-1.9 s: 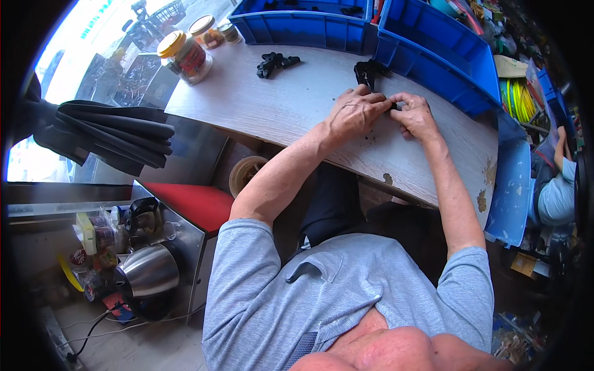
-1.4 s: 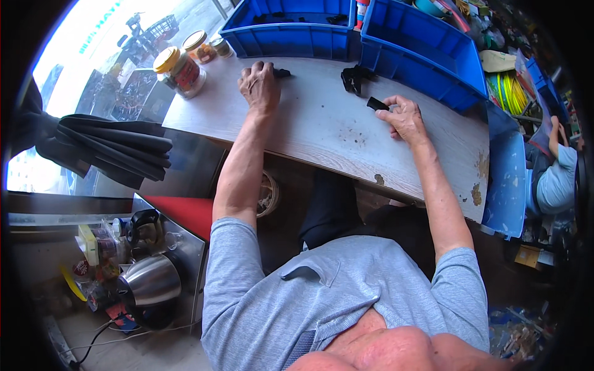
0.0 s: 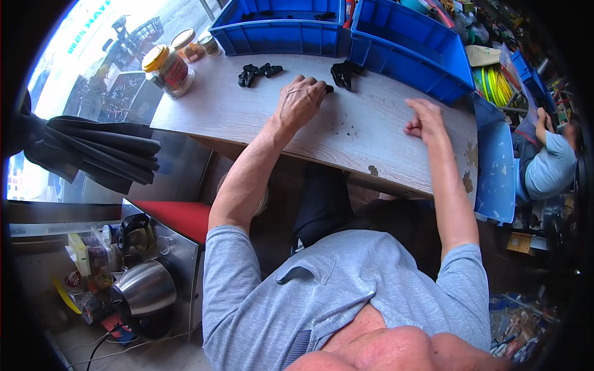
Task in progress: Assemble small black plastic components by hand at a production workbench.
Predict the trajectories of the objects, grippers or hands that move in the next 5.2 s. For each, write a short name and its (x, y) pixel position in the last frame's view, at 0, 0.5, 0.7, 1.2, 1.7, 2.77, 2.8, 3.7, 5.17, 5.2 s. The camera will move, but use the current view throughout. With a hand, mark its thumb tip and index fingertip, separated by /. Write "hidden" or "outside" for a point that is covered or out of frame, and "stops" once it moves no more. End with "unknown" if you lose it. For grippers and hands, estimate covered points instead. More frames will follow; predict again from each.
small black plastic insert: (328, 89) (326, 89) (324, 89) (345, 100) (352, 103) hidden hidden hidden hidden hidden
black plastic clip housing: (346, 81) (348, 78) (347, 78) (350, 99) (356, 101) hidden hidden (441, 102) stops
small black plastic insert: (275, 70) (275, 70) (275, 70) (275, 70) (275, 70) (291, 78) (290, 78) (307, 84) (339, 92) (339, 91)
black plastic clip housing: hidden hidden hidden (336, 74) (336, 74) (336, 74) (336, 74) (331, 72) (344, 91) (344, 91)
left hand: (321, 90)/(320, 86) (322, 96)/(325, 87) (317, 96)/(322, 85) (339, 101)/(345, 91) (340, 117)/(351, 99) (284, 77)/(281, 75) (284, 76)/(280, 75) (302, 90)/(302, 78) (332, 94)/(338, 86) (332, 95)/(338, 86)
right hand: (407, 99)/(409, 99) (346, 83)/(351, 86) (345, 86)/(349, 87) (354, 106)/(355, 97) (354, 111)/(352, 100) (447, 106)/(448, 109) (440, 103)/(442, 106) (340, 82)/(344, 81) (339, 100)/(341, 93) (339, 100)/(341, 93)

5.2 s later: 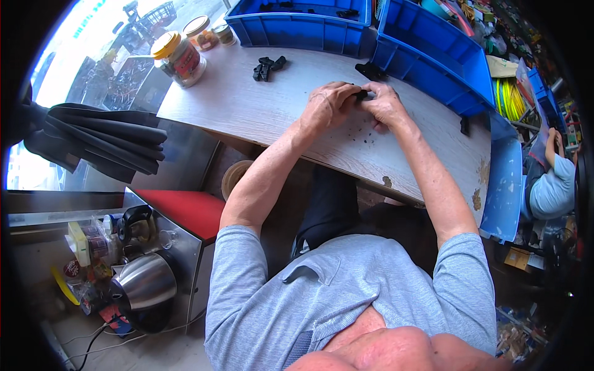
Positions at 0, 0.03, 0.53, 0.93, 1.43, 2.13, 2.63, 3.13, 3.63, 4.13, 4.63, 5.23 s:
black plastic clip housing: (365, 95) (365, 94) (364, 96) (367, 99) (370, 98) (464, 126) stops
small black plastic insert: hidden hidden (279, 62) (279, 62) (278, 58) (327, 90) (330, 75) (335, 77) (346, 73) (362, 91) (367, 88) (364, 103)
black plastic clip housing: hidden hidden (365, 70) (365, 70) (365, 70) (365, 70) (365, 70) (362, 67) (359, 79) (370, 90) (375, 90) (369, 103)
left hand: (351, 96)/(357, 87) (351, 96)/(358, 88) (352, 96)/(360, 89) (347, 107)/(364, 95) (280, 63)/(277, 56) (320, 98)/(322, 89) (326, 76)/(320, 75) (328, 84)/(331, 73) (345, 75)/(344, 70) (357, 92)/(360, 82) (366, 90)/(366, 78) (354, 109)/(365, 95)
right hand: (357, 102)/(359, 95) (358, 102)/(359, 95) (363, 106)/(361, 94) (365, 107)/(361, 95) (371, 107)/(376, 102) (477, 126)/(478, 128) (395, 90)/(397, 88) (365, 75)/(370, 72) (358, 86)/(360, 87) (363, 98)/(364, 98) (372, 97)/(372, 97) (365, 109)/(363, 98)

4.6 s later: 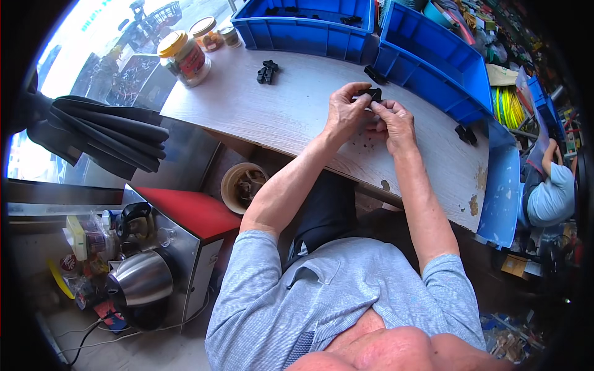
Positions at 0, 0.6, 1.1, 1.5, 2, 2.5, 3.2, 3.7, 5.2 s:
small black plastic insert: (368, 94) (365, 109) (371, 111) hidden hidden hidden hidden hidden hidden
black plastic clip housing: (376, 96) (370, 109) (375, 111) (369, 111) (384, 114) (445, 132) (477, 136) stops
small black plastic insert: hidden hidden (273, 66) (275, 67) (304, 72) (334, 79) (337, 76) (347, 85) (379, 104)
black plastic clip housing: (375, 75) (375, 75) (375, 75) (375, 75) (375, 75) (383, 88) (372, 87) (372, 87) (384, 104)
left hand: (367, 96)/(367, 84) (355, 114)/(366, 100) (355, 121)/(367, 104) (275, 71)/(274, 60) (342, 87)/(348, 70) (377, 87)/(376, 83) (338, 78)/(329, 75) (340, 91)/(344, 81) (365, 112)/(379, 99)
right hand: (372, 103)/(373, 103) (366, 115)/(364, 104) (366, 116)/(364, 106) (365, 116)/(370, 109) (383, 118)/(387, 115) (442, 134)/(443, 135) (467, 139)/(469, 139) (395, 108)/(400, 96) (378, 111)/(374, 100)

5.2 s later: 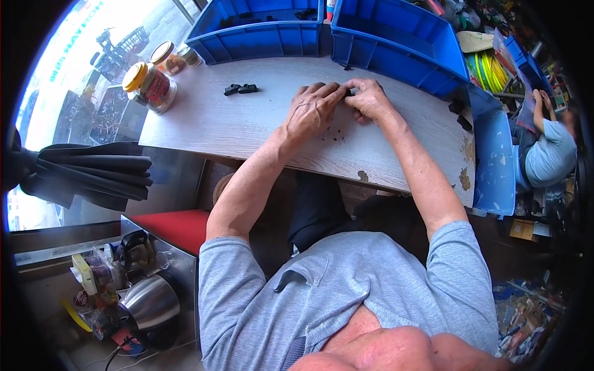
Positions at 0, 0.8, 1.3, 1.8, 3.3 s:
black plastic clip housing: (351, 92) (379, 102) (458, 109) (464, 104) hidden
left hand: (332, 104)/(344, 89) (338, 78)/(342, 65) (330, 109)/(332, 100) (321, 176)/(330, 165) (261, 94)/(249, 76)
right hand: (346, 101)/(341, 90) (381, 109)/(388, 105) (454, 113)/(458, 114) (461, 106)/(470, 105) (453, 122)/(452, 122)

